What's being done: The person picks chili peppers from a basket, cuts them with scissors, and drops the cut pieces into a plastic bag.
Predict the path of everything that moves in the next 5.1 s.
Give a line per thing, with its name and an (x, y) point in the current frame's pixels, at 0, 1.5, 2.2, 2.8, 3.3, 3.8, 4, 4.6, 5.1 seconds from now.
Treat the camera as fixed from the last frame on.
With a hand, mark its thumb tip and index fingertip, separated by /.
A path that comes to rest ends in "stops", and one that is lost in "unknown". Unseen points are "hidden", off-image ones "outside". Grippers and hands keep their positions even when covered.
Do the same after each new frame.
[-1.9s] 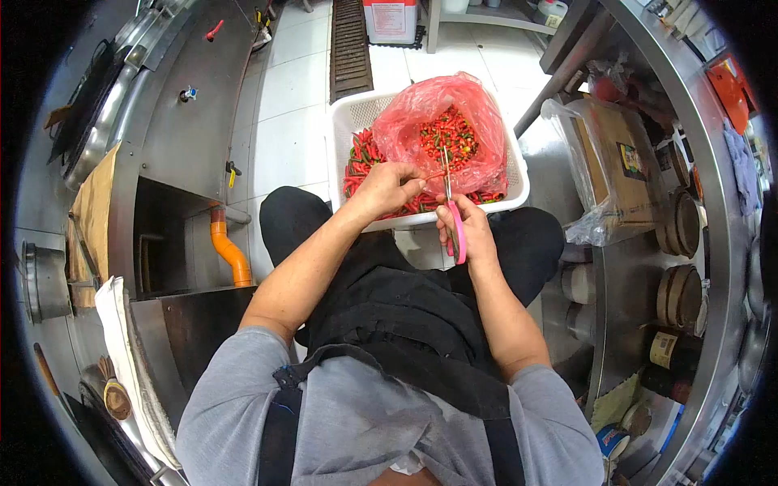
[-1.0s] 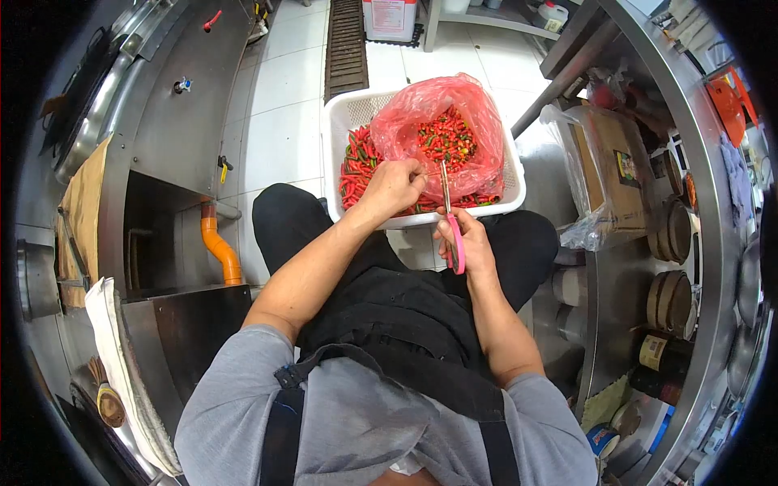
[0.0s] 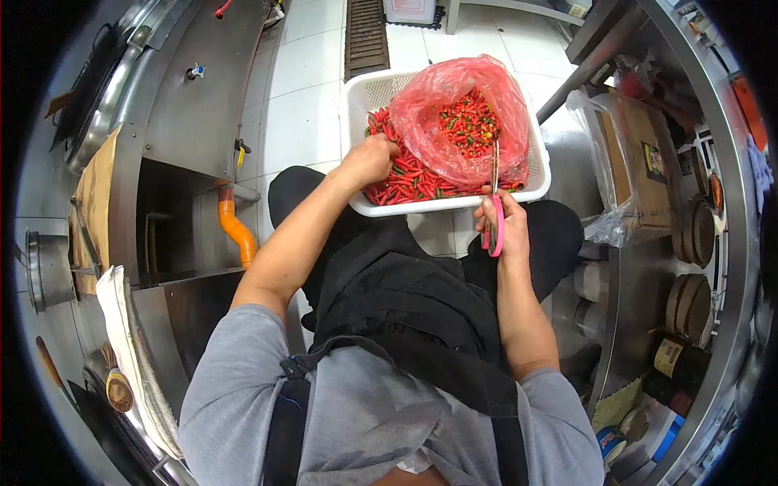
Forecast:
pink-handled scissors: (495, 198) (473, 195) (473, 195) (508, 194) (506, 193) (506, 196) stops
red chili pepper: (396, 154) (462, 161) (463, 159) hidden hidden hidden hidden hidden hidden
red chili pepper: hidden hidden hidden hidden hidden hidden hidden (400, 176) (402, 138)
left hand: (388, 158)/(392, 152) (456, 164)/(452, 157) (458, 162)/(456, 156) (425, 114)/(428, 94) (422, 86)/(415, 62) (389, 174)/(391, 142) (403, 202)/(395, 153) (401, 182)/(398, 174) (410, 140)/(399, 141)
right hand: (483, 198)/(482, 190) (458, 197)/(460, 190) (459, 198)/(459, 190) (496, 192)/(495, 186) (493, 192)/(497, 182) (495, 192)/(494, 186) (491, 194)/(491, 185) (490, 197)/(491, 188) (490, 201)/(492, 191)

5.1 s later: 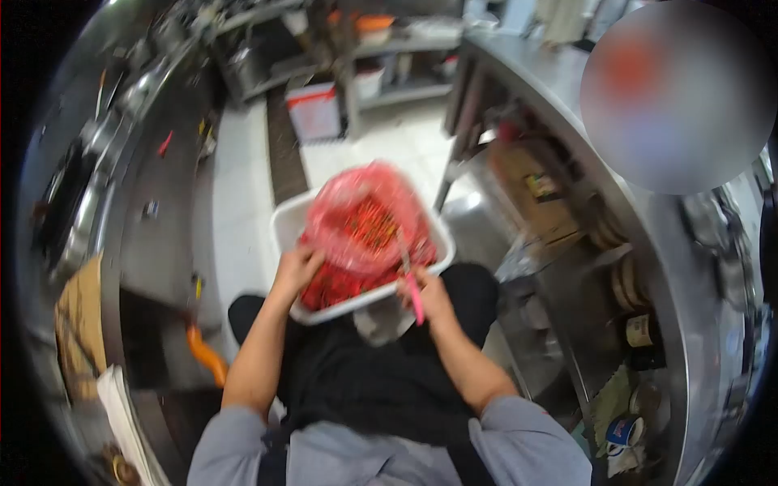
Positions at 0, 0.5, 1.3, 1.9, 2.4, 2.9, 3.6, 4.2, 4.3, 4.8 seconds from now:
pink-handled scissors: (410, 278) (385, 293) (382, 283) (384, 283) (390, 272) (409, 280) (404, 285) (381, 303) (381, 292) (386, 280)
red chili pepper: (319, 253) (361, 254) (364, 254) (365, 252) (363, 232) hidden hidden hidden hidden hidden
red chili pepper: hidden hidden hidden hidden hidden hidden (325, 269) (349, 262) (358, 266) (359, 252)
left hand: (324, 254)/(318, 256) (355, 259)/(354, 253) (358, 256)/(353, 257) (360, 253)/(358, 250) (358, 236)/(357, 230) (315, 273)/(316, 265) (323, 275)/(321, 267) (338, 268)/(336, 266) (349, 270)/(347, 267) (352, 254)/(350, 251)
right hand: (399, 282)/(400, 274) (373, 301)/(372, 286) (369, 287)/(372, 279) (373, 288)/(376, 280) (378, 277)/(382, 274) (395, 285)/(397, 274) (391, 290)/(392, 280) (370, 313)/(370, 299) (369, 301)/(369, 288) (375, 284)/(376, 284)

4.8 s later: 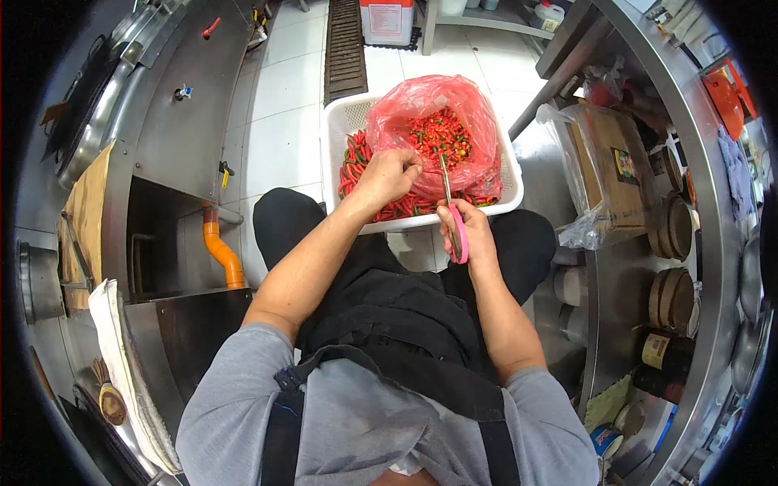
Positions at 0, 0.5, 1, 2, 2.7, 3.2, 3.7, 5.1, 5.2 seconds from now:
pink-handled scissors: (451, 208) (452, 199) (452, 210) (476, 209) (471, 210) (469, 215) (469, 215) (459, 206) (463, 203)
red chili pepper: hidden hidden hidden hidden hidden (387, 187) (402, 171) (431, 157) (432, 146)
left hand: (420, 169)/(417, 164) (431, 168)/(429, 162) (425, 158)/(422, 153) (371, 153)/(370, 144) (388, 199)/(384, 192) (386, 190)/(382, 185) (402, 173)/(397, 171) (427, 158)/(424, 155) (429, 146)/(426, 145)
right hand: (439, 209)/(437, 208) (439, 200)/(438, 194) (439, 208)/(440, 207) (464, 210)/(463, 202) (457, 212)/(459, 203) (454, 216)/(458, 208) (455, 218)/(458, 208) (446, 206)/(448, 209) (450, 202)/(450, 204)

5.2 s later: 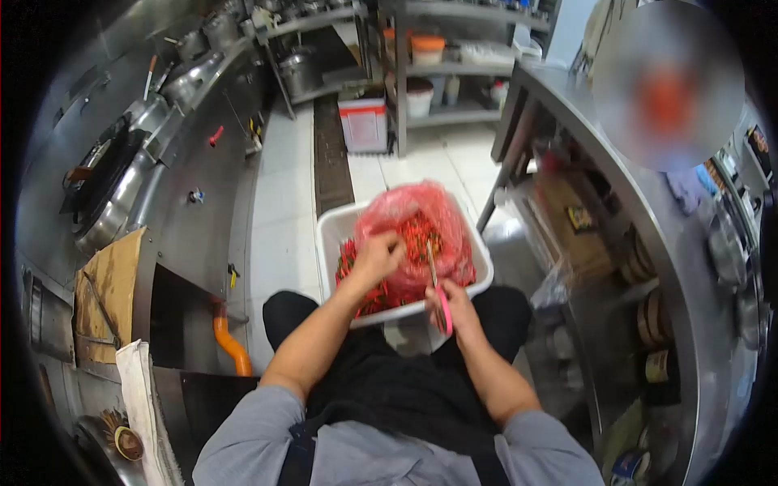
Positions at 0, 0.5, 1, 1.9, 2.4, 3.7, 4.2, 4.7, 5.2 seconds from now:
red chili pepper: (406, 247) (421, 256) (419, 258) hidden hidden hidden hidden hidden hidden
red chili pepper: hidden hidden hidden hidden (373, 274) (406, 256) (409, 255) (425, 256) (414, 245)
left hand: (403, 247)/(401, 247) (418, 257)/(416, 253) (414, 260)/(412, 258) (380, 295)/(374, 289) (372, 279)/(366, 276) (399, 257)/(398, 256) (407, 259)/(405, 256) (422, 258)/(420, 255) (411, 250)/(412, 242)
right hand: (426, 290)/(427, 291) (422, 281)/(423, 273) (420, 296)/(420, 291) (433, 290)/(434, 289) (421, 308)/(422, 300) (419, 292)/(420, 287) (420, 287)/(419, 283) (424, 292)/(425, 282) (423, 289)/(422, 288)

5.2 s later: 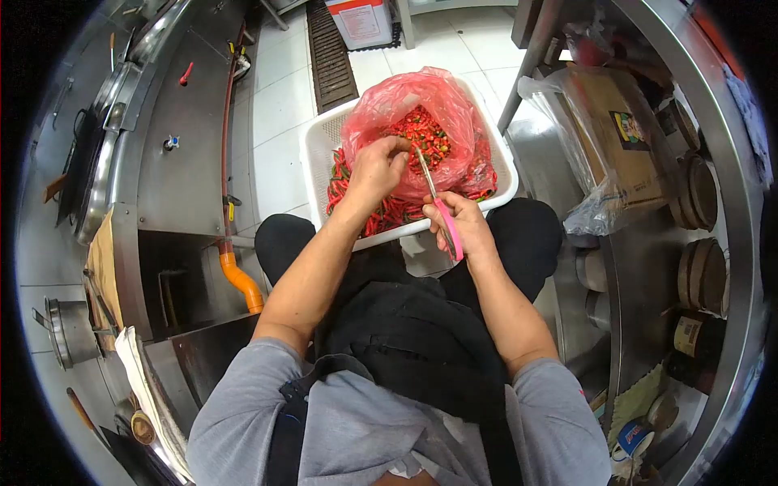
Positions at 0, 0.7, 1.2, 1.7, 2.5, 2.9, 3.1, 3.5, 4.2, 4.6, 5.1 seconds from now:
pink-handled scissors: (438, 203) (438, 206) (434, 210) (431, 216) (429, 212) (432, 211) (431, 210) (438, 204) (435, 209) (434, 210) (427, 218)
red chili pepper: hidden hidden (375, 197) (413, 184) (410, 181) (404, 168) (415, 177) (411, 149) hidden hidden hidden
red chili pepper: hidden hidden hidden hidden hidden hidden hidden hidden hidden (374, 211) (403, 180)
left hand: (406, 156)/(407, 146) (362, 204)/(363, 197) (367, 204)/(368, 196) (410, 191)/(406, 184) (408, 184)/(401, 176) (398, 173)/(394, 167) (410, 179)/(406, 172) (410, 150)/(398, 153) (375, 216)/(374, 207) (367, 219)/(367, 209) (396, 188)/(397, 178)
right hand: (422, 208)/(424, 204) (422, 214)/(427, 204) (419, 220)/(423, 209) (415, 232)/(416, 211) (414, 222)/(415, 210) (418, 220)/(419, 212) (416, 219)/(417, 210) (425, 209)/(425, 204) (420, 216)/(423, 207) (419, 218)/(422, 208) (413, 232)/(413, 212)

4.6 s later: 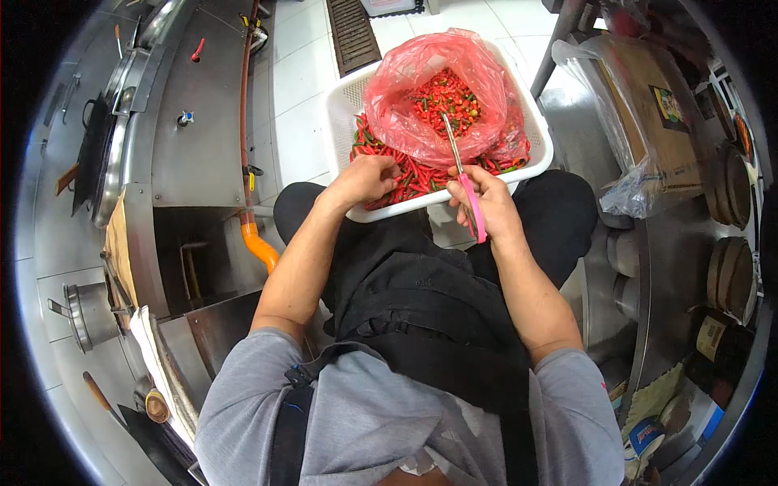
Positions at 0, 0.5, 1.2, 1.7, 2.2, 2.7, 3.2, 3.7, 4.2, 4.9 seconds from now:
pink-handled scissors: (463, 177) (455, 186) (461, 178) (462, 176) (458, 176) (472, 169) (476, 171) (467, 173) (452, 190) (457, 175)
red chili pepper: (399, 177) (429, 144) (436, 136) (440, 138) (443, 139) (442, 118) hidden hidden hidden hidden
red chili pepper: hidden hidden hidden hidden hidden hidden hidden (397, 181) (392, 145) (422, 128)
left hand: (391, 187)/(391, 176) (422, 153)/(423, 143) (427, 141)/(423, 134) (434, 142)/(431, 135) (442, 142)/(435, 135) (438, 124)/(437, 114) (370, 145)/(368, 131) (391, 188)/(391, 179) (382, 150)/(375, 148) (412, 133)/(407, 128)
right hand: (447, 186)/(450, 175) (440, 202)/(440, 180) (445, 189)/(446, 176) (447, 185)/(448, 176) (445, 185)/(445, 175) (459, 169)/(456, 171) (465, 174)/(460, 165) (454, 178)/(454, 170) (439, 204)/(438, 184) (442, 181)/(444, 170)

